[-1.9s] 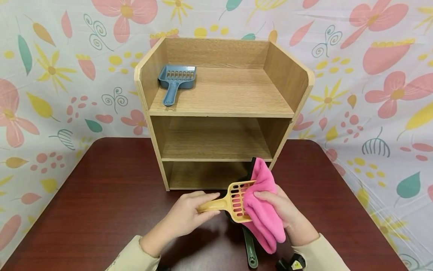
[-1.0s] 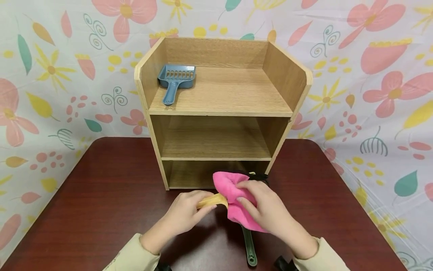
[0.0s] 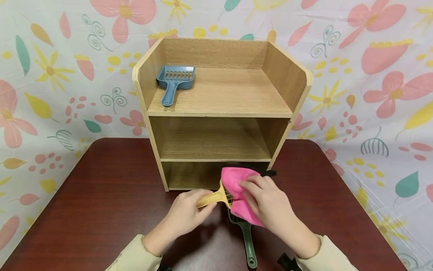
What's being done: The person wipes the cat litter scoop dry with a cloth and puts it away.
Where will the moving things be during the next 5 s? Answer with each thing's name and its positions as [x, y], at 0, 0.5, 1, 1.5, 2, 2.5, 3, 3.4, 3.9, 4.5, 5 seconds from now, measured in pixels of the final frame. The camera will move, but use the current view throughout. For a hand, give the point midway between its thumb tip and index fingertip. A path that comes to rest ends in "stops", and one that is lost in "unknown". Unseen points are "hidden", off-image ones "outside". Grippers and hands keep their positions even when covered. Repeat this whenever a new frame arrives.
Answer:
yellow litter scoop: [225, 196] [229, 197] [225, 192] [223, 178] [223, 140] [213, 110] [206, 102] [207, 101] [211, 91] [211, 84] [212, 84]
pink cloth with black trim: [242, 193] [248, 193] [269, 188] [273, 200] [272, 201] [270, 201] [271, 201] [269, 201] [271, 202] stops
left hand: [221, 200] [224, 202] [213, 200] [208, 186] [203, 154] [200, 123] [208, 124] [211, 131] [219, 115] [221, 106] [220, 131]
right hand: [250, 186] [253, 187] [275, 183] [279, 192] [279, 194] stops

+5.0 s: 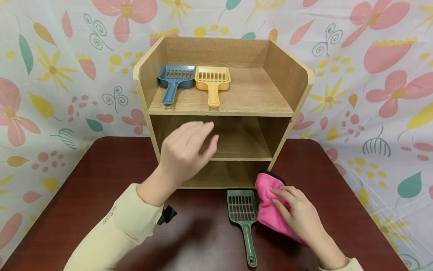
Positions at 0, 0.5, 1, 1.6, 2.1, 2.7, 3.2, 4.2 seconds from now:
green litter scoop: [244, 217] [244, 217] [244, 217] [244, 217] [241, 217] [229, 216] [225, 208] [229, 204]
pink cloth with black trim: [273, 204] [275, 210] [275, 212] [278, 209] [277, 211] [282, 205] [268, 197] [250, 200]
left hand: [221, 130] [225, 183] [235, 218] [251, 235] [252, 238] [227, 229] [218, 220] [229, 214]
right hand: [280, 197] [281, 199] [279, 208] [281, 223] [286, 212] [301, 185] [281, 182] [254, 186]

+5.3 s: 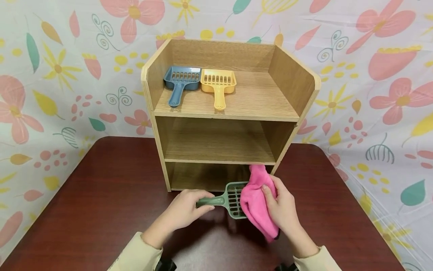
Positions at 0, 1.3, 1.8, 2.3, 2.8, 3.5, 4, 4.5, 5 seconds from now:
green litter scoop: [231, 200] [230, 215] [229, 211] [228, 209] [229, 213] [230, 209] [228, 200] [231, 191] [237, 183]
pink cloth with black trim: [259, 202] [248, 213] [251, 209] [253, 209] [246, 211] [250, 209] [258, 203] [262, 195] [257, 190]
left hand: [222, 204] [222, 210] [220, 207] [218, 206] [222, 208] [223, 205] [218, 198] [219, 194] [226, 194]
right hand: [270, 182] [245, 198] [253, 197] [255, 197] [248, 197] [250, 194] [261, 186] [270, 182] [274, 177]

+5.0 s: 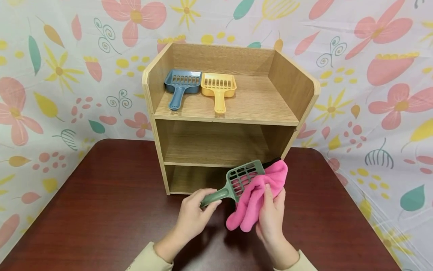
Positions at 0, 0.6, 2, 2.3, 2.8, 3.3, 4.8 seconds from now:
green litter scoop: [236, 186] [233, 182] [225, 181] [229, 181] [230, 181] [233, 186] [230, 193]
pink cloth with black trim: [257, 193] [252, 189] [267, 182] [256, 187] [250, 190] [257, 189] [259, 198]
left hand: [225, 197] [229, 200] [215, 194] [218, 194] [225, 198] [225, 201] [218, 198]
right hand: [273, 180] [266, 183] [284, 175] [272, 178] [263, 184] [274, 180] [264, 187]

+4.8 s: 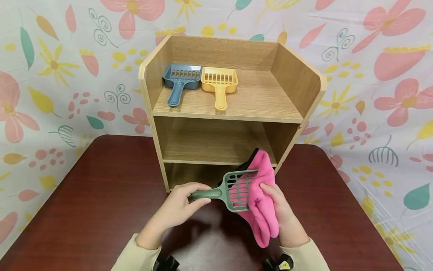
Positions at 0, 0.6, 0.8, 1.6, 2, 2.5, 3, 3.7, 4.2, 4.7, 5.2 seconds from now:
pink cloth with black trim: [260, 197] [260, 193] [259, 192] [261, 192] [262, 191] [264, 196] [244, 199] [249, 201] [258, 198] [248, 198] [250, 201]
left hand: [218, 197] [217, 197] [216, 197] [218, 196] [216, 196] [216, 197] [221, 201] [222, 202] [219, 199] [223, 200] [227, 203]

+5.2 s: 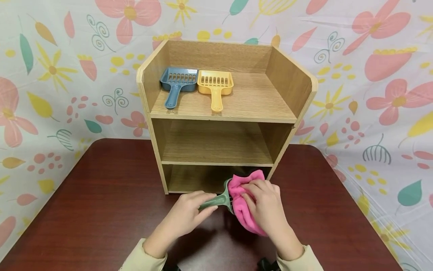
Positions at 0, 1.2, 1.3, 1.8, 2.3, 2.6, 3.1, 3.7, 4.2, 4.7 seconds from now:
green litter scoop: [227, 198] [223, 197] [224, 197] [227, 196] [227, 194] [226, 196] [227, 197] [226, 196] [225, 211] [227, 214]
pink cloth with black trim: [248, 200] [243, 200] [244, 201] [249, 198] [257, 195] [247, 197] [247, 199] [258, 193] [243, 205] [245, 209]
left hand: [224, 203] [221, 201] [222, 202] [220, 200] [217, 198] [221, 201] [222, 202] [217, 200] [223, 210] [223, 212]
right hand: [250, 190] [247, 191] [245, 191] [254, 187] [263, 182] [251, 189] [251, 188] [266, 180] [242, 191] [237, 196]

